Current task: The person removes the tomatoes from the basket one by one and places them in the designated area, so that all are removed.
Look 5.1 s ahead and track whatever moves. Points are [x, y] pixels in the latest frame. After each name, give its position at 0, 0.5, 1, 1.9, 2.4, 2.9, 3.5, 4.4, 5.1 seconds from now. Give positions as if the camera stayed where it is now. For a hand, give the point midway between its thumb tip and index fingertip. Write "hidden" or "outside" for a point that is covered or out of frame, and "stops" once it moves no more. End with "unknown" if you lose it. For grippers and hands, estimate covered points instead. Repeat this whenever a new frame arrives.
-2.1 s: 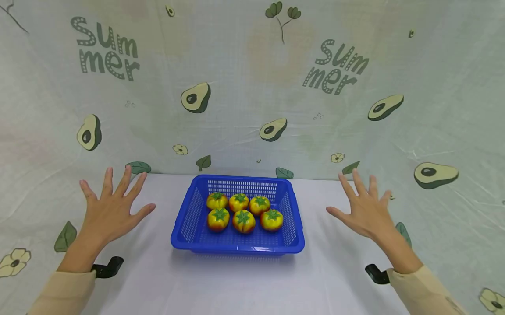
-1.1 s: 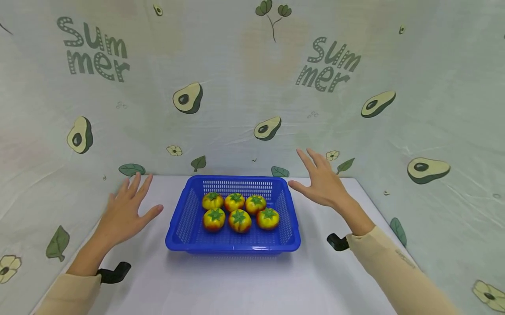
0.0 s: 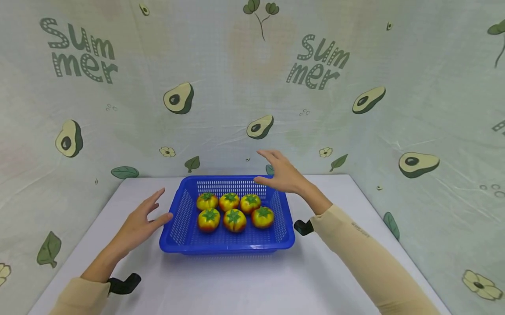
yellow-red tomato: [208, 202] [208, 202] [208, 202] [208, 202] [208, 202] [208, 202] [205, 202] [207, 199] [218, 185]
left hand: [166, 204] [168, 206] [169, 209] [172, 213] stops
right hand: [257, 166] [239, 171] [222, 180] [208, 191] [204, 196] [203, 201] [202, 205] [203, 200] [214, 187]

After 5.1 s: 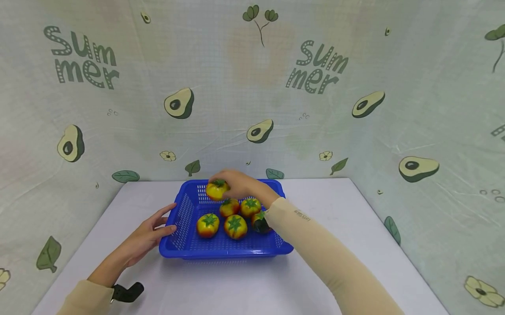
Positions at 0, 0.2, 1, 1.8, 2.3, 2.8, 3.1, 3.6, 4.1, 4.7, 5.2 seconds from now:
yellow-red tomato: [218, 189] [221, 188] [258, 179] [290, 180] [304, 185] [307, 193] [307, 198] [306, 203] stops
right hand: [214, 191] [218, 189] [256, 180] [291, 181] [306, 186] [310, 194] [309, 199] [308, 204] [308, 206] [308, 205] [307, 199]

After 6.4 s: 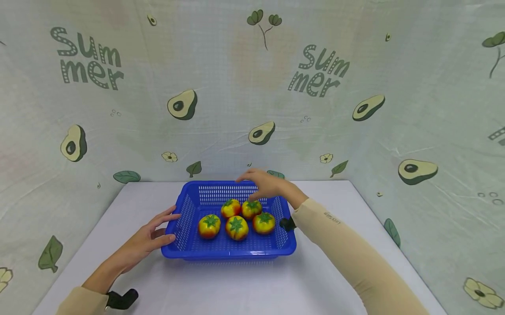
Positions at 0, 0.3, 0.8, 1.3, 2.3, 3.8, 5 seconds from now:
yellow-red tomato: [230, 208] [230, 208] [230, 208] [230, 208] [230, 208] [244, 192] [296, 182]
right hand: [242, 193] [235, 197] [230, 205] [228, 209] [226, 213] [241, 196] [296, 185]

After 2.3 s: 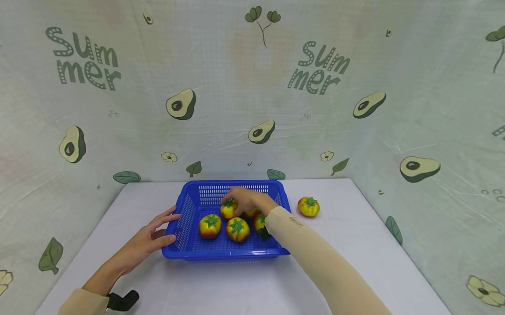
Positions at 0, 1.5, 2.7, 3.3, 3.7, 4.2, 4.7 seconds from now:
yellow-red tomato: [230, 208] [244, 191] [297, 181] [315, 185] [325, 188] [332, 192] [335, 198]
right hand: [226, 213] [241, 196] [296, 184] [315, 188] [326, 191] [333, 194] [335, 200]

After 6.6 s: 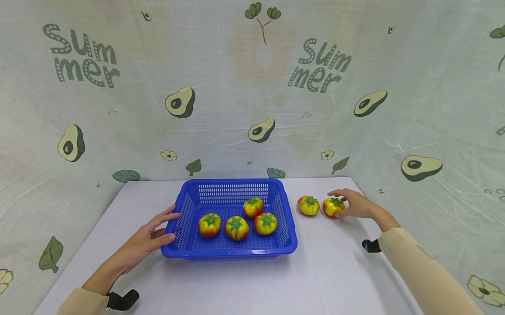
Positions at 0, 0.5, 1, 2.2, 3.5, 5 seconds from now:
right hand: [335, 207] [333, 201] [313, 189] [236, 192] [204, 220] [203, 229]

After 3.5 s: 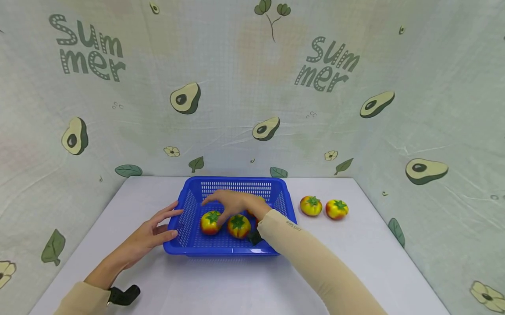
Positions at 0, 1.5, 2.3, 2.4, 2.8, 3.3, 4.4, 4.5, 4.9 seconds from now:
yellow-red tomato: [211, 223] [211, 222] [221, 210] [221, 210] [225, 206] [236, 202] [274, 197] [278, 197] [296, 196]
right hand: [207, 217] [206, 226] [216, 215] [216, 215] [219, 211] [230, 206] [271, 199] [274, 199] [293, 199]

